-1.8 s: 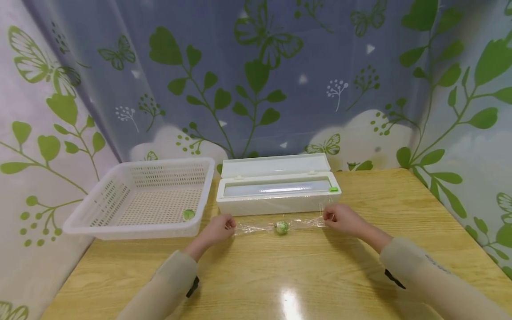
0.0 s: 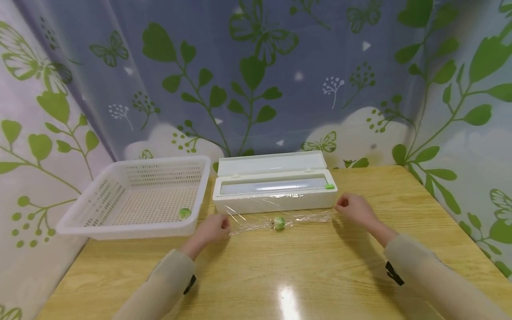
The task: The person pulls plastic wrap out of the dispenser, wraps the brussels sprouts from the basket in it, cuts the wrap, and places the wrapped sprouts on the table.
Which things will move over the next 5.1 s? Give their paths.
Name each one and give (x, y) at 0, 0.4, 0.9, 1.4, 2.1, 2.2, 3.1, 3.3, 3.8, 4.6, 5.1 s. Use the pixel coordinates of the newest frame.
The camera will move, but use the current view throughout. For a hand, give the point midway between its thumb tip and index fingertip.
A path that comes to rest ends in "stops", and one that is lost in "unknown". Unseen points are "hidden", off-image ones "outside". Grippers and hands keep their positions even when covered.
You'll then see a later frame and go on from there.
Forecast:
sheet of clear plastic wrap: (278, 220) (308, 209) stops
green slide cutter: (329, 187) (329, 187) (329, 187) (329, 187) (330, 187) (331, 186) (329, 187) (325, 187) (317, 188) (316, 189) (324, 188)
left hand: (230, 225) (245, 215) (272, 200) (304, 187) (326, 183) (327, 183) (325, 186) (321, 186) (314, 186) (313, 186) (321, 186)
right hand: (333, 204) (332, 190) (327, 181) stops

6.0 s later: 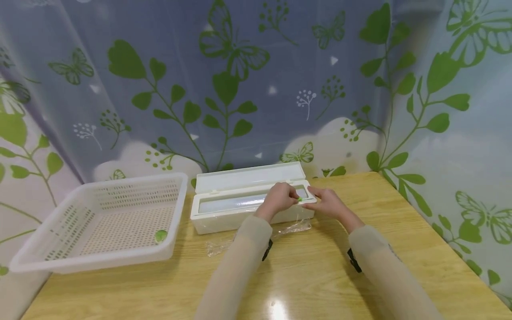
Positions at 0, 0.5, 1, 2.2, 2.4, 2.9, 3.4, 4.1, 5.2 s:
green slide cutter: (299, 200) (298, 199) (291, 200) (270, 203) (263, 204) (258, 205) (243, 206) (225, 209) (211, 212)
left hand: (296, 199) (295, 198) (290, 200) (268, 203) (262, 203) (257, 204) (243, 206) (226, 209) (211, 212)

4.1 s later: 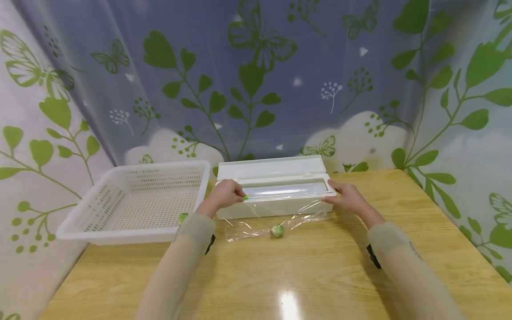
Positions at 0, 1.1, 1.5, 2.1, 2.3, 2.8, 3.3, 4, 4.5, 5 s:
green slide cutter: (245, 197) (231, 199) (225, 200) (222, 200) (217, 200) hidden hidden (219, 199) stops
left hand: (245, 197) (231, 199) (225, 199) (222, 200) (219, 199) (225, 197) (247, 195) (248, 210) (244, 232) (245, 227)
right hand: (322, 187) (321, 188) (321, 187) (322, 188) (322, 188) (323, 187) (309, 193) (316, 210) (317, 227) (315, 227)

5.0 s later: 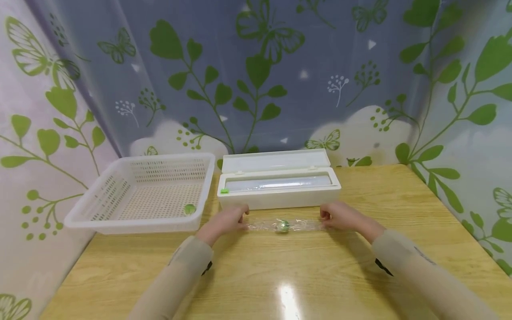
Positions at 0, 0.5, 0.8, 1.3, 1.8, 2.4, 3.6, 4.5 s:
brussels sprout: (282, 227) (283, 226) (283, 221) (287, 221) (291, 217) (282, 233) (284, 240) (286, 239)
sheet of clear plastic wrap: (284, 226) (284, 226) (283, 219) (288, 219) (290, 217) (281, 236) (282, 249) (283, 254)
left hand: (249, 219) (246, 228) (245, 220) (244, 220) (250, 223) (259, 269) (275, 245) (284, 238)
right hand: (319, 220) (319, 223) (322, 215) (331, 212) (327, 197) (296, 189) (288, 229) (287, 236)

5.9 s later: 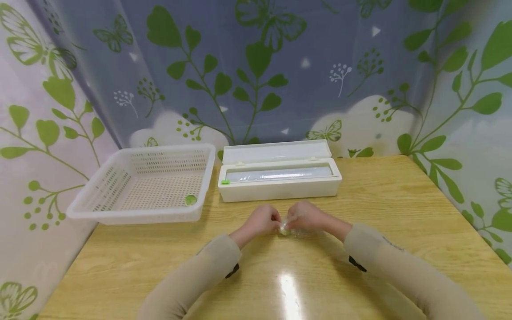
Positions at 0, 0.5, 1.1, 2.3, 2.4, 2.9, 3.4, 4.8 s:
brussels sprout: (284, 228) (284, 230) (285, 234) (278, 222) (279, 223) (278, 224) (280, 226) (273, 220)
sheet of clear plastic wrap: (289, 231) (303, 239) (302, 243) (291, 233) (292, 234) (290, 234) (289, 233) (274, 233)
left hand: (279, 222) (281, 225) (283, 227) (275, 216) (276, 217) (275, 219) (276, 221) (268, 219)
right hand: (287, 224) (284, 227) (284, 226) (277, 216) (278, 217) (276, 219) (280, 216) (273, 217)

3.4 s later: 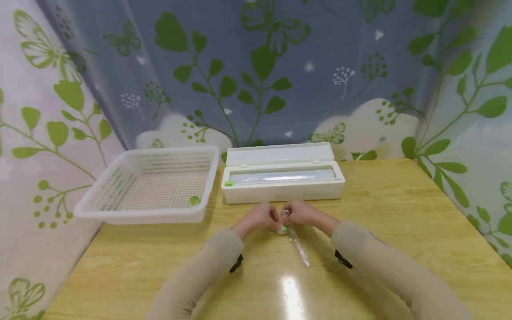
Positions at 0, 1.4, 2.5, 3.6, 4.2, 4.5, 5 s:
brussels sprout: (283, 228) (276, 222) (285, 200) (281, 215) (281, 221) (281, 224) (281, 218)
sheet of clear plastic wrap: (292, 236) (277, 235) (281, 216) (281, 221) (280, 228) (280, 231) (282, 225)
left hand: (279, 223) (271, 221) (276, 227) (276, 209) (277, 217) (277, 221) (276, 212)
right hand: (283, 218) (276, 219) (286, 200) (283, 212) (284, 215) (283, 222) (283, 215)

